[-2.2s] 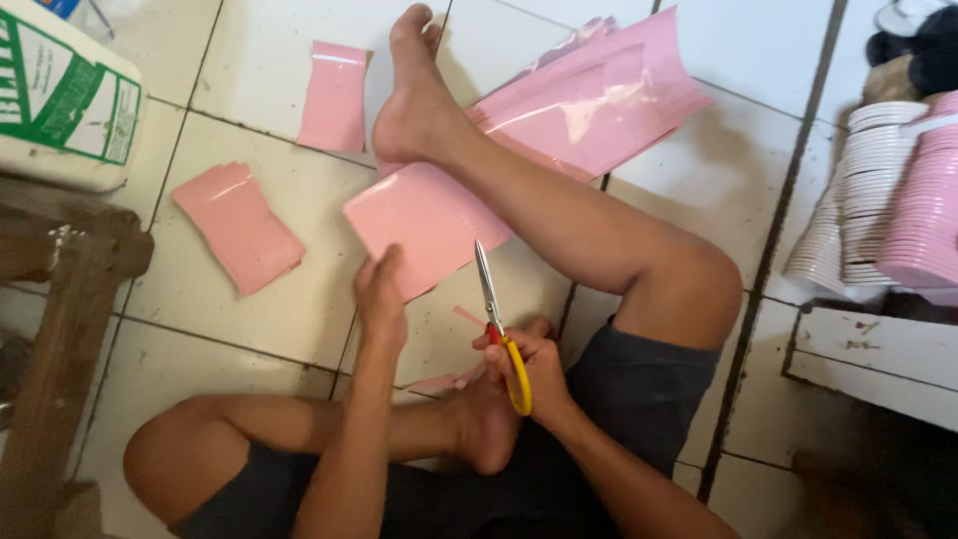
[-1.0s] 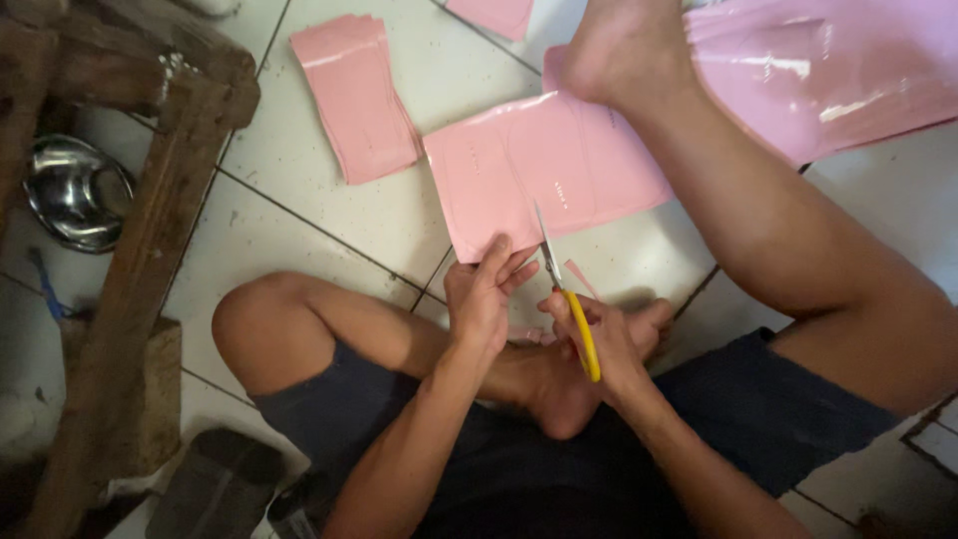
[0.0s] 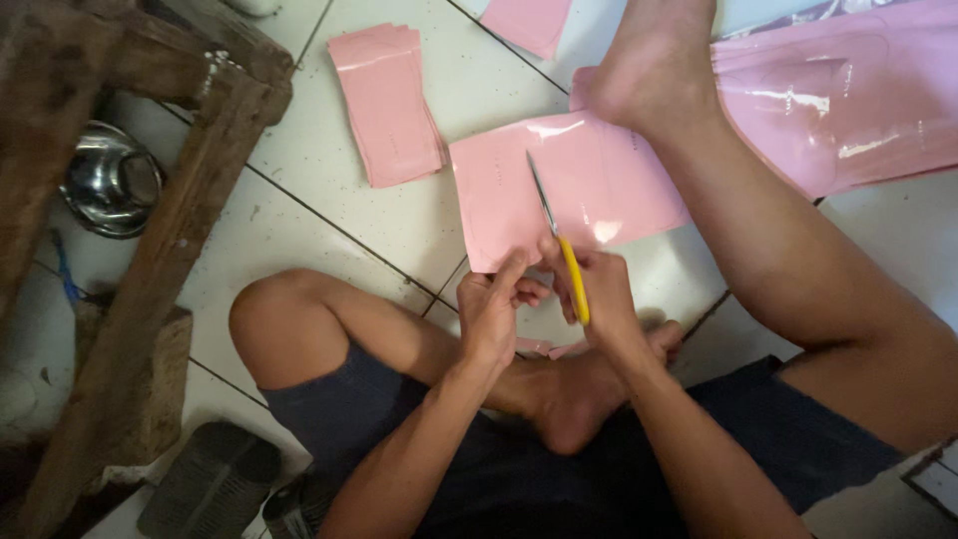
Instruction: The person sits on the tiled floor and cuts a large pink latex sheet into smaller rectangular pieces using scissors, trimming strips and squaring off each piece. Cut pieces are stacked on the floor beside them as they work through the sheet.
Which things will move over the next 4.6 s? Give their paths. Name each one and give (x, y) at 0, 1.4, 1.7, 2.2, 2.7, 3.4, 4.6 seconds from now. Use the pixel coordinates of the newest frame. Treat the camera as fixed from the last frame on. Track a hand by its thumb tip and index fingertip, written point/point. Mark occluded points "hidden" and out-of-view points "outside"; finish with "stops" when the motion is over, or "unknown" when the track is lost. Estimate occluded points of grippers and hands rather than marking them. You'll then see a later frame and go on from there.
scissors with yellow and red handles: (558, 240) (619, 419) (618, 410) (612, 417) (612, 404) (625, 405) (662, 330)
long pink latex sheet: (617, 172) (645, 157) stops
small pink latex piece: hidden (471, 281) (489, 300) (496, 311) (505, 318) (546, 354) (570, 292)
left hand: (519, 254)/(530, 257) (511, 359)/(505, 329) (525, 379)/(530, 365) (523, 380)/(531, 365) (534, 387)/(544, 367) (568, 412)/(578, 404) (477, 350)/(497, 316)
right hand: (548, 242)/(547, 276) (612, 466)/(594, 420) (601, 447)/(595, 398) (594, 450)/(590, 413) (599, 432)/(597, 407) (605, 422)/(603, 420) (593, 349)/(600, 310)

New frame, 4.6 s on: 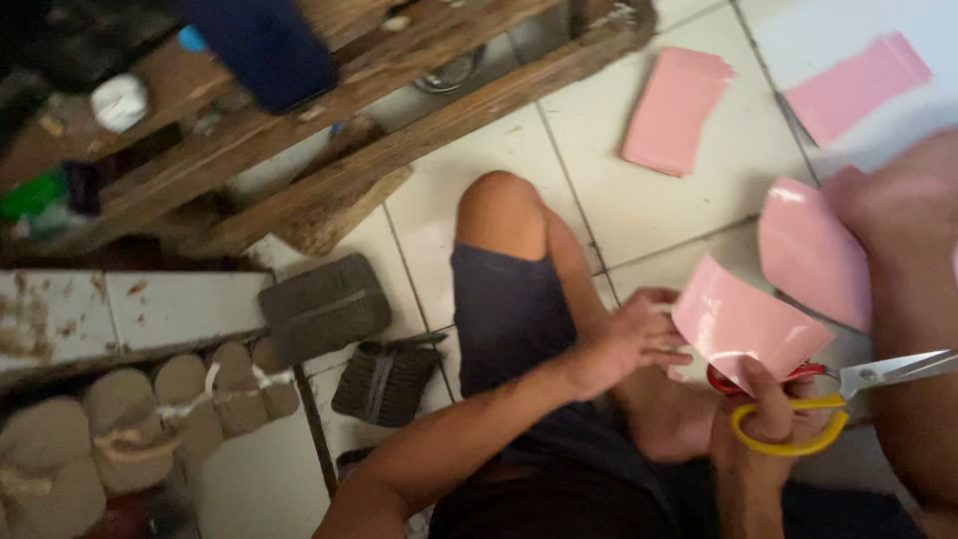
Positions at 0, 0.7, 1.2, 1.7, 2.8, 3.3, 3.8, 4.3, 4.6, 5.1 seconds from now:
scissors with yellow and red handles: (831, 386) (758, 372) (743, 366) (735, 384) (707, 350) (709, 348) (743, 293) (818, 269) (751, 362) (719, 430)
long pink latex sheet: (823, 258) (823, 258) (823, 258) (823, 258) (797, 269) (803, 269) (819, 263) (866, 268) (866, 268) (829, 254)
small pink latex piece: (745, 322) (651, 163) (673, 124) (678, 120) (678, 120) (678, 120) (678, 120) hidden hidden hidden
small pink latex piece: hidden hidden hidden hidden hidden hidden hidden (715, 121) (679, 120) (679, 120)
left hand: (653, 314)/(676, 303) (624, 172)/(627, 163) (656, 114)/(657, 105) (770, 281)/(760, 245) (693, 279)/(696, 280) (697, 278)/(697, 282) (705, 277)/(708, 283) (677, 185)/(680, 191) (679, 200)/(679, 228) (692, 264)/(700, 270)
right hand: (750, 371)/(772, 346) (721, 368)/(721, 372) (705, 362)/(706, 360) (708, 390)/(696, 385) (704, 356)/(674, 357) (700, 346)/(684, 374) (735, 291)/(710, 324) (809, 272)/(764, 290) (743, 360)/(710, 369) (725, 434)/(683, 447)

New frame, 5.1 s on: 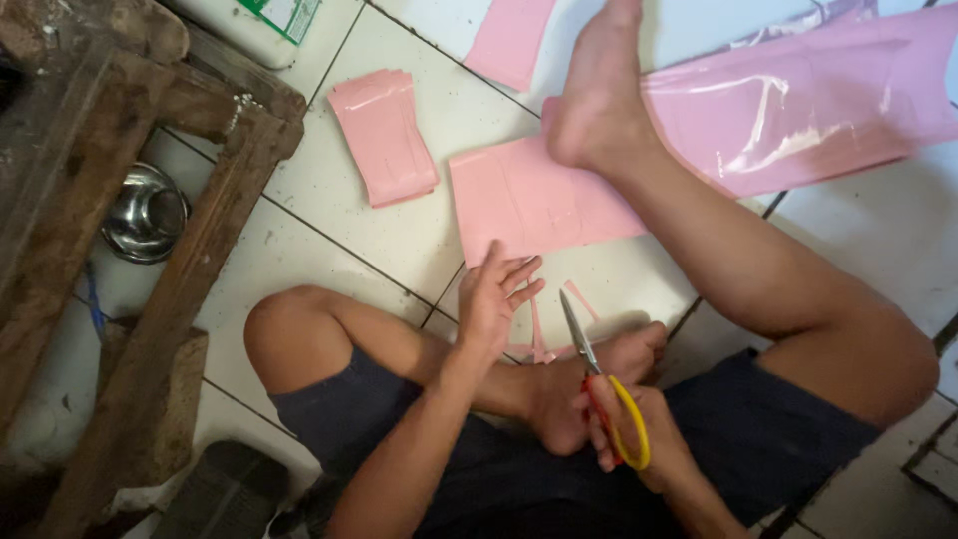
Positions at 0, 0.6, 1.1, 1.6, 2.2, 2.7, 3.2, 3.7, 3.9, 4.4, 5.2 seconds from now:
scissors with yellow and red handles: (597, 376) (556, 304) (549, 280) (537, 253) (554, 243) (588, 360) (568, 326) (555, 311) (551, 313) (548, 305) (540, 257)
long pink latex sheet: (561, 195) (559, 190) (561, 189) (554, 186) (563, 193) (563, 193) (538, 193) (533, 193) stops
left hand: (490, 248)/(505, 243) (495, 249)/(500, 246) (494, 252)/(499, 248) (494, 252)/(502, 253) (382, 168)/(392, 167) (520, 229)/(529, 227) (511, 253)/(517, 251) (510, 259)/(515, 255) (512, 260)/(516, 260) stops
right hand: (600, 379)/(581, 408) (546, 312)/(543, 332) (545, 289)/(546, 313) (525, 256)/(535, 295) (545, 248)/(533, 275) (579, 370)/(571, 389) (571, 334)/(551, 362) (542, 319)/(545, 344) (539, 322)/(537, 346) (537, 310)/(532, 334) (530, 256)/(519, 292)

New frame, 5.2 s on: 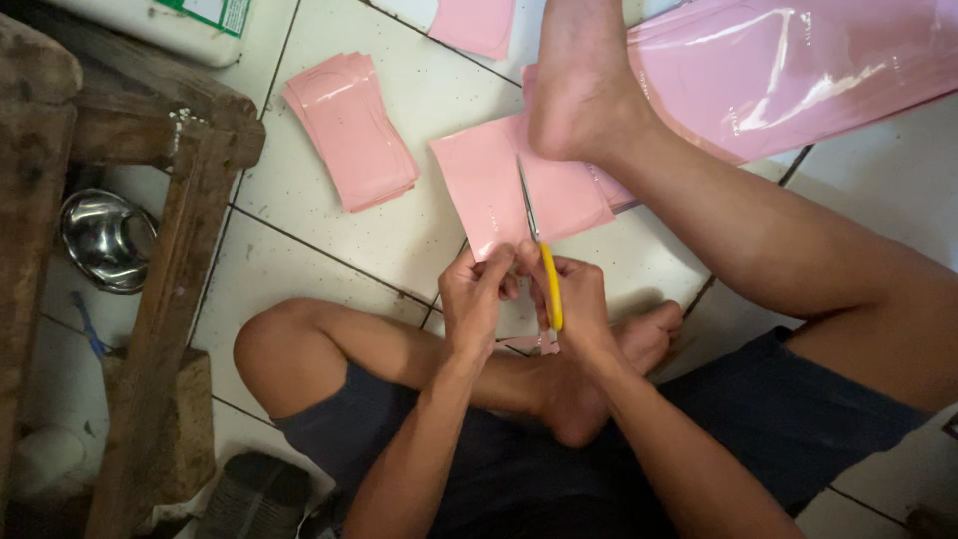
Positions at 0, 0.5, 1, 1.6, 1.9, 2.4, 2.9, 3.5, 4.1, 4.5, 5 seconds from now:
scissors with yellow and red handles: (539, 243) (545, 191) (586, 276) (618, 293) (617, 286) (611, 286) (615, 287) (597, 343) (535, 304) (532, 297) (511, 264)
long pink latex sheet: (521, 183) (558, 181) (558, 181) (497, 186) (386, 156) (346, 135) stops
long pink latex sheet: hidden hidden (759, 66) (759, 66) (759, 66) (759, 66) (756, 73) (668, 117) (641, 122) (635, 126) (634, 125)
small pink latex piece: hidden (399, 228) (322, 135) (297, 156) (297, 156) hidden hidden hidden hidden hidden hidden
left hand: (508, 249)/(515, 250) (474, 235)/(475, 217) (372, 168)/(393, 170) (479, 202)/(476, 186) (372, 177)/(363, 158) (393, 154)/(360, 125) (575, 182)/(550, 158) (493, 236)/(504, 236) (489, 250)/(497, 259) (489, 254)/(495, 263) (483, 255)/(487, 269)
right hand: (526, 243)/(520, 281) (538, 202)/(527, 243) (577, 283)/(563, 300) (599, 307)/(595, 314) (599, 301)/(593, 311) (594, 300)/(593, 315) (599, 299)/(593, 296) (598, 351)/(584, 373) (529, 314)/(525, 333) (521, 308)/(535, 335) (505, 274)/(522, 311)

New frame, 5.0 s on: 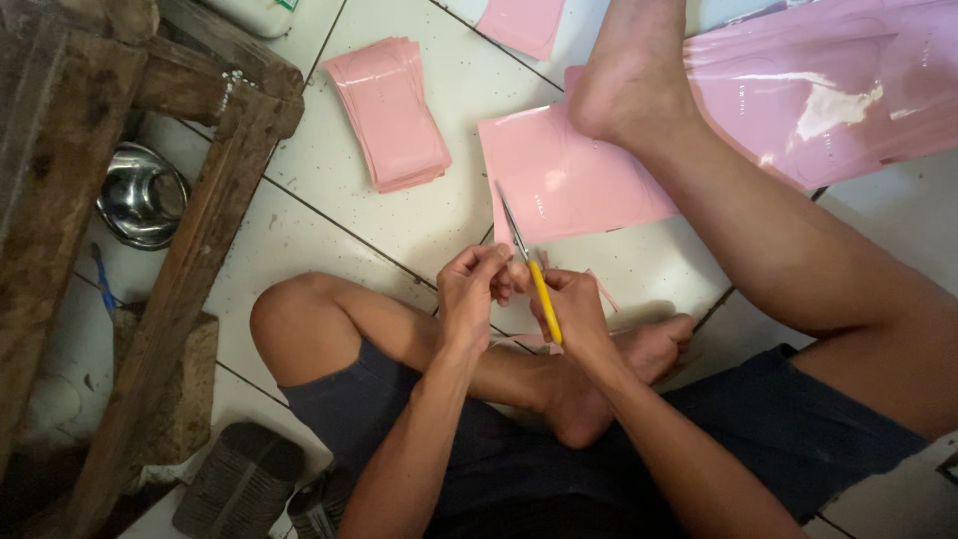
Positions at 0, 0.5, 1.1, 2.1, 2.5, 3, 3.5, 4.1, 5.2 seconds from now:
scissors with yellow and red handles: (528, 260) (508, 212) (610, 351) (576, 295) (575, 294) (562, 244) (589, 206) (620, 301) (586, 292)
long pink latex sheet: (666, 135) (669, 138) (675, 136) (638, 156) (641, 157) (643, 162) (691, 157) (691, 157) (624, 166)
thin pink latex strip: hidden (487, 211) (570, 330) stops
left hand: (503, 248)/(505, 263) (494, 252)/(496, 267) (522, 221)/(541, 233) (526, 243)/(532, 238) (526, 244)/(533, 242) (527, 245)/(537, 248) (419, 181)/(418, 165) (532, 200)/(540, 207) (525, 237)/(532, 233)
right hand: (522, 270)/(534, 307) (495, 212)/(505, 250) (593, 361)/(599, 398) (564, 302)/(557, 325) (561, 298)/(572, 333) (552, 247)/(554, 291) (577, 215)/(563, 244) (609, 317)/(599, 327) (574, 300)/(577, 325)

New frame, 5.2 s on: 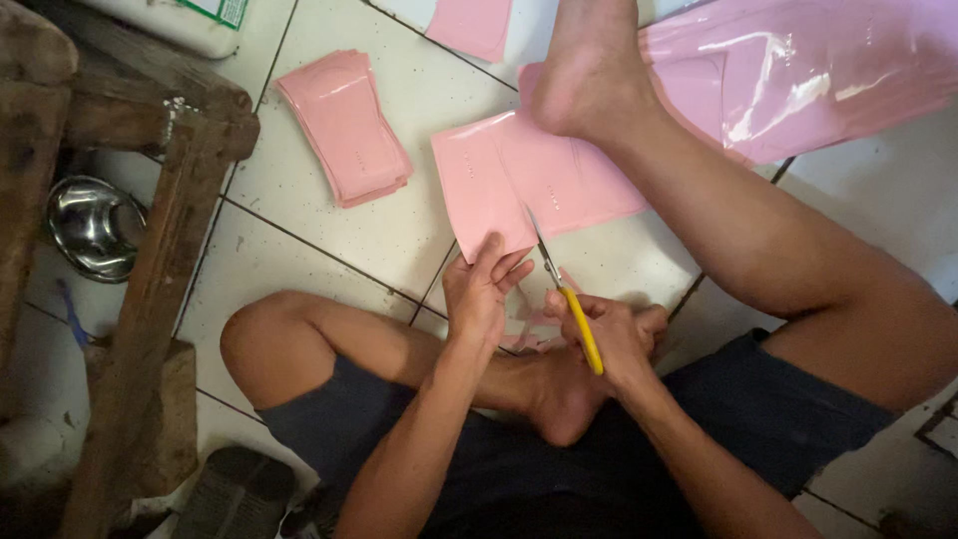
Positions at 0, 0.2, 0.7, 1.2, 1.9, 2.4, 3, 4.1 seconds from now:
scissors with yellow and red handles: (561, 287) (566, 288) (553, 258) (520, 159) (596, 295) (596, 356) (546, 291) (525, 192)
long pink latex sheet: (576, 162) (577, 160) (576, 160) (588, 163) (588, 163) (533, 180) (536, 183) (528, 182)
small pink latex piece: hidden hidden hidden (472, 187) (344, 128) stops
left hand: (494, 238)/(502, 233) (494, 238)/(502, 233) (496, 240)/(503, 237) (485, 240)/(497, 242) (448, 189)/(472, 201) (489, 233)/(497, 224) (493, 242)/(499, 233) (491, 237)/(498, 242)
right hand: (549, 296)/(555, 322) (555, 300)/(562, 320) (541, 269)/(550, 293) (508, 179)/(513, 207) (586, 309)/(577, 319) (603, 365)/(579, 395) (532, 299)/(540, 332) (517, 199)/(523, 243)

